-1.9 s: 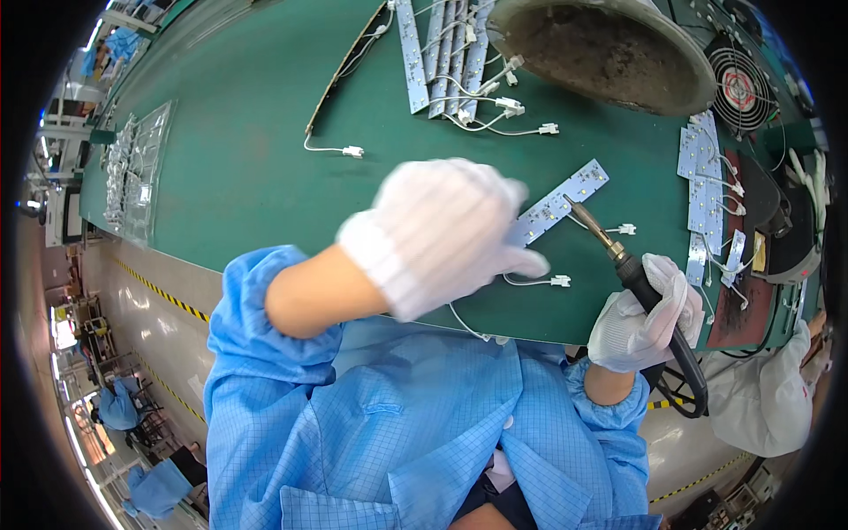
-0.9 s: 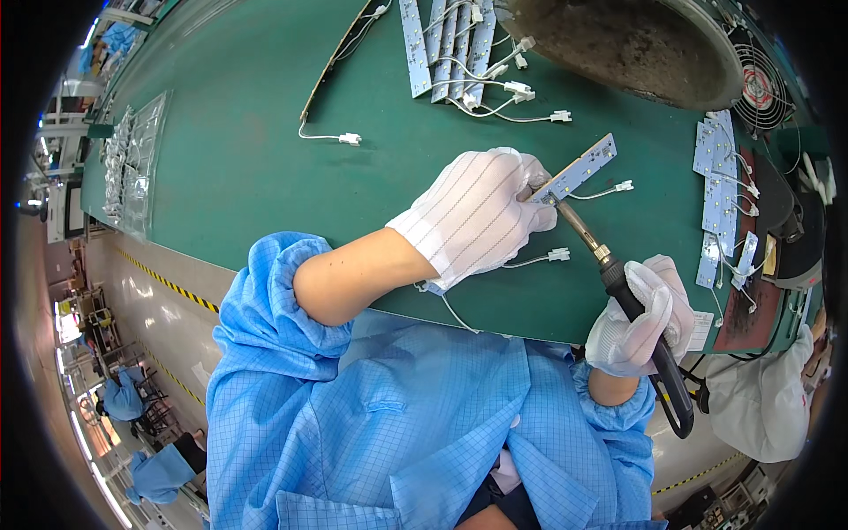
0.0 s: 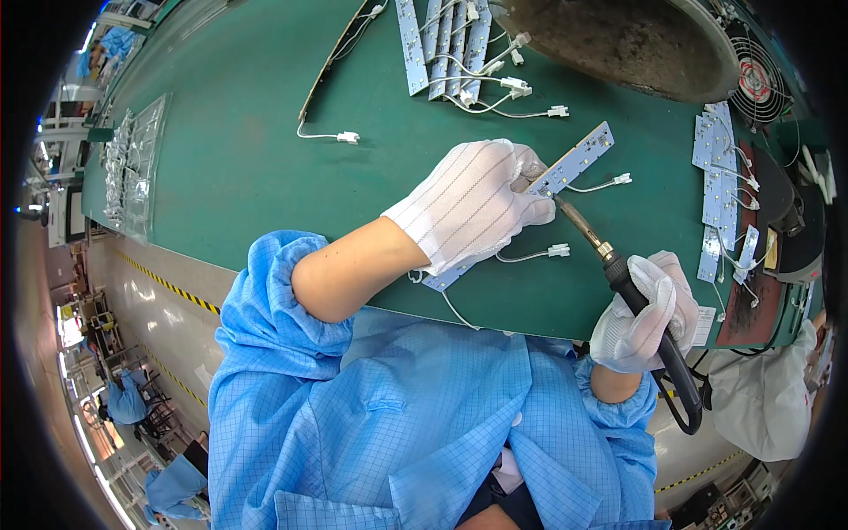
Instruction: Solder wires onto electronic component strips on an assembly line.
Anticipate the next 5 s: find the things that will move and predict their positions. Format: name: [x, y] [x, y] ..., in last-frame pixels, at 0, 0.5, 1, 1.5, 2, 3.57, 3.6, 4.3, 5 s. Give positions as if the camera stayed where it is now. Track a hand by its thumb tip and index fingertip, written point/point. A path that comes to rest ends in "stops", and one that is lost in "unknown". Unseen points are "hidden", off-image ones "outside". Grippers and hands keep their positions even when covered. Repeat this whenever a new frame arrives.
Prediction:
soldering iron: [619, 274] [637, 275] [644, 275] [632, 274] [641, 275] [656, 268] [655, 268] [644, 257] [645, 248]
LED strip with white wires: [522, 205] [510, 226] [488, 251] [482, 251] [482, 251] [420, 223] [420, 223] [197, 93] [214, 110]
left hand: [543, 214]/[527, 189] [538, 232]/[511, 210] [556, 227]/[544, 189] [558, 219]/[546, 200] [552, 218]/[550, 192] [415, 240]/[397, 182] [406, 239]/[385, 179] [198, 104]/[196, 94] [346, 85]/[328, 93]
right hand: [645, 296]/[655, 267] [663, 295]/[664, 262] [657, 284]/[692, 275] [652, 300]/[669, 274] [672, 301]/[674, 268] [675, 278]/[681, 255] [671, 278]/[684, 252] [635, 254]/[678, 242] [663, 252]/[654, 236]

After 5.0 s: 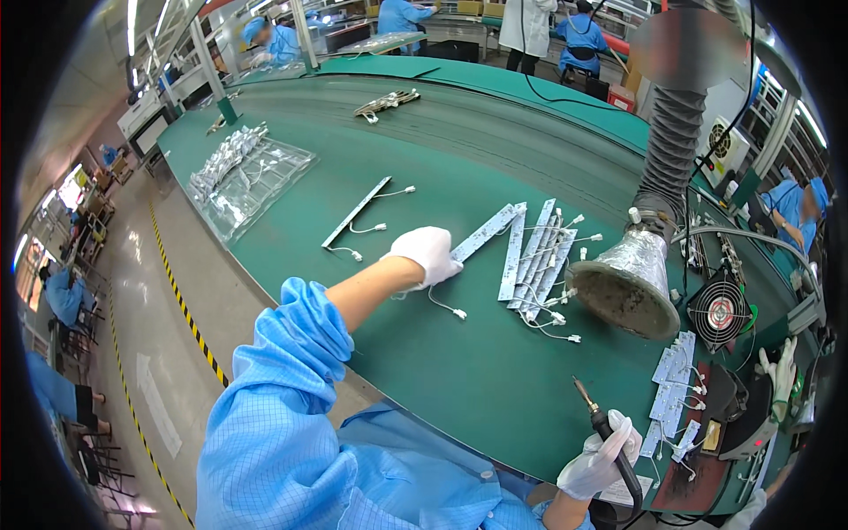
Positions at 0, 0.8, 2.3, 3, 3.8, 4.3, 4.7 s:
soldering iron: [603, 425] [649, 424] [579, 428] [572, 426] [591, 434] stops
LED strip with white wires: [470, 244] [527, 394] [551, 373] [550, 373] [539, 380] stops
left hand: [454, 265]/[437, 261] [503, 397]/[516, 389] [540, 383]/[541, 374] [542, 384]/[538, 374] [552, 391]/[547, 375] [550, 394]/[547, 379] [552, 388]/[546, 371]
right hand: [614, 428]/[610, 419] [643, 443]/[661, 424] [592, 441]/[601, 422] [585, 439]/[593, 423] [600, 446]/[615, 430] [594, 445]/[604, 426] [602, 443]/[609, 428]

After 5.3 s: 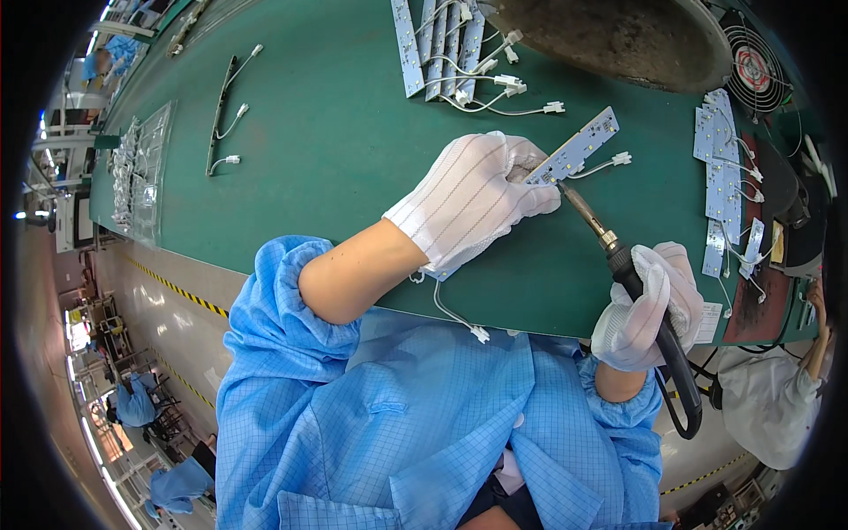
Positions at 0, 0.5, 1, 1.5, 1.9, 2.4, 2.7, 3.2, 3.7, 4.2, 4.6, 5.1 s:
soldering iron: [621, 264] [649, 262] [670, 257] [654, 267] [637, 264] [633, 263] [628, 261] [634, 264] [631, 262] [660, 267] [661, 252] [658, 257]
LED strip with white wires: [525, 191] [481, 221] [517, 205] [483, 237] [477, 241] [477, 240] [477, 238] [477, 237] [477, 236] [448, 234] [182, 109] [228, 113]
left hand: [551, 205]/[535, 174] [504, 228]/[468, 197] [567, 191]/[518, 155] [544, 209]/[547, 173] [550, 203]/[550, 186] [555, 202]/[554, 171] [551, 199]/[548, 172] [548, 201]/[544, 188] [545, 196]/[535, 179] [448, 266]/[451, 213] [198, 129]/[203, 105] [227, 112]/[225, 111]
right hand: [646, 287]/[653, 259] [666, 277]/[680, 253] [687, 273]/[704, 251] [666, 284]/[684, 267] [651, 294]/[675, 273] [649, 292]/[671, 268] [641, 290]/[662, 269] [655, 291]/[666, 260] [652, 290]/[668, 262] [667, 263]/[676, 241] [673, 253]/[684, 229] [665, 256]/[678, 233]

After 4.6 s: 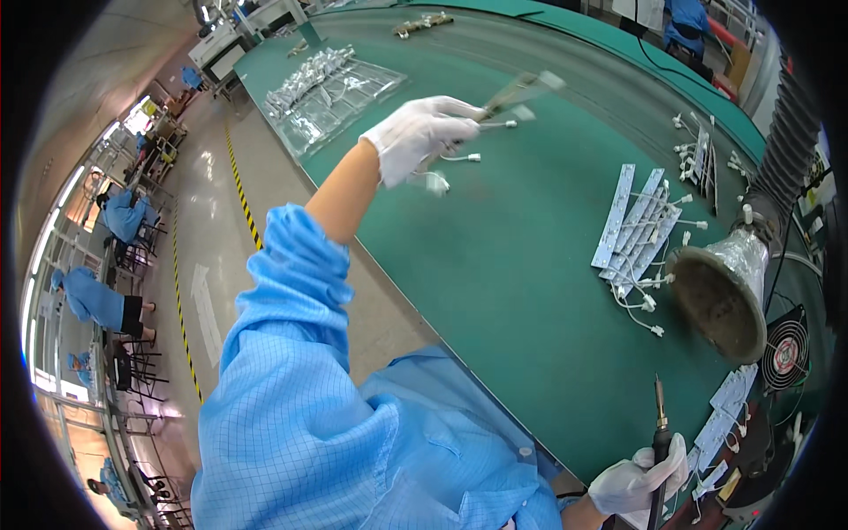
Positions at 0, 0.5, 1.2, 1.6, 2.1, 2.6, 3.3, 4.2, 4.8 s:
LED strip with white wires: [455, 135] [455, 135] [476, 149] [451, 141] [448, 142] [418, 140] [394, 136] stops
LED strip with white wires: [474, 119] [462, 140] [483, 164] [463, 142] [463, 146] [427, 142] [402, 140] stops
LED strip with white wires: [613, 216] [613, 216] [613, 216] [613, 216] [613, 216] [613, 216] [613, 216] [630, 174] [592, 121]
left hand: [465, 142]/[474, 127] [459, 138]/[453, 133] [488, 163]/[475, 152] [471, 145]/[447, 142] [460, 145]/[453, 136] [424, 137]/[422, 135] [599, 225]/[575, 195] [628, 199]/[627, 192] [580, 168]/[600, 151]
right hand: [667, 449]/[682, 437] [665, 445]/[681, 434] [658, 445]/[669, 427] [660, 448]/[671, 430] [663, 446]/[678, 428] [681, 441]/[667, 421] [657, 436]/[676, 422] [666, 441]/[669, 430] [668, 444]/[687, 437]

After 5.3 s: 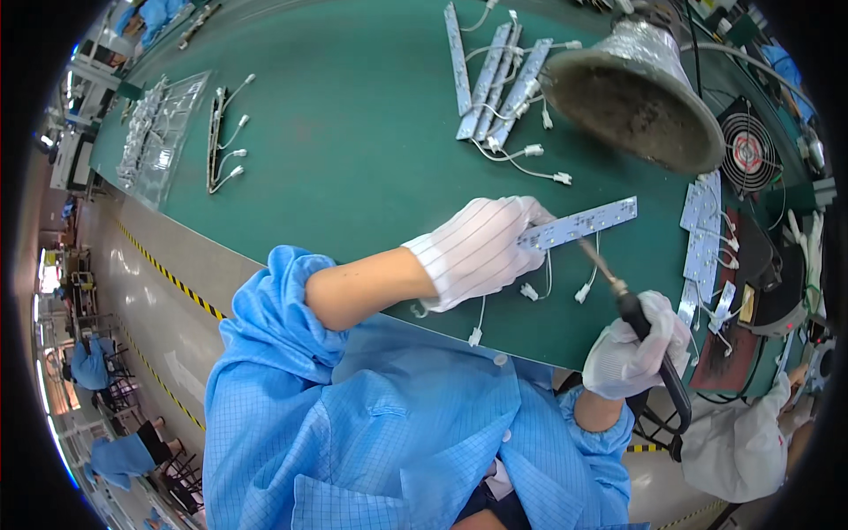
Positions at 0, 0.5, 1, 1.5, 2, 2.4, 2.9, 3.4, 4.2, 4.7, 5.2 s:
soldering iron: [632, 310] [602, 312] [597, 309] [600, 317] [597, 316] [629, 315] [608, 314] [602, 310] [608, 312] [604, 311] [635, 313]
LED strip with white wires: [537, 240] [551, 240] [550, 239] [548, 241] [549, 241] [529, 265] [529, 249] [529, 249] [528, 245] [527, 245] [495, 282]
left hand: [537, 264]/[547, 228] [542, 256]/[543, 232] [545, 252]/[546, 228] [542, 270]/[538, 232] [541, 268]/[538, 232] [524, 283]/[522, 221] [546, 260]/[532, 235] [546, 263]/[535, 240] [553, 260]/[531, 231] [553, 259]/[531, 233] [562, 256]/[544, 203]
right hand: [642, 310]/[650, 301] [617, 330]/[625, 309] [617, 332]/[627, 307] [617, 333]/[627, 320] [618, 333]/[627, 320] [648, 324]/[652, 309] [622, 334]/[633, 313] [616, 331]/[628, 312] [626, 332]/[633, 309] [615, 331]/[626, 312] [646, 328]/[651, 312]

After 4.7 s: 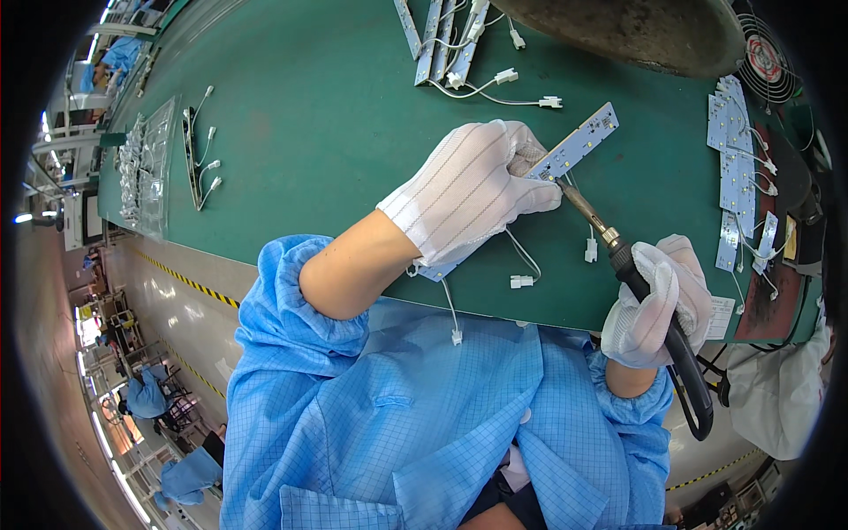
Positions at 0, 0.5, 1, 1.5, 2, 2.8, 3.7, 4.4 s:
soldering iron: [624, 261] [664, 259] [639, 262] [633, 259] [641, 263] [663, 255] [664, 246] [645, 209]
LED strip with white wires: [522, 188] [491, 238] [481, 239] [479, 238] [479, 235] [484, 226] [185, 173] [186, 179]
left hand: [554, 200]/[524, 173] [566, 195]/[533, 135] [552, 203]/[543, 179] [555, 204]/[541, 175] [554, 192]/[536, 172] [537, 169]/[505, 101] [186, 161]/[191, 163] outside
right hand: [641, 286]/[652, 260] [680, 277]/[685, 255] [665, 278]/[677, 261] [653, 276]/[653, 252] [665, 275]/[676, 251] [677, 262]/[689, 237] [675, 261]/[693, 214] [640, 210]/[630, 204]

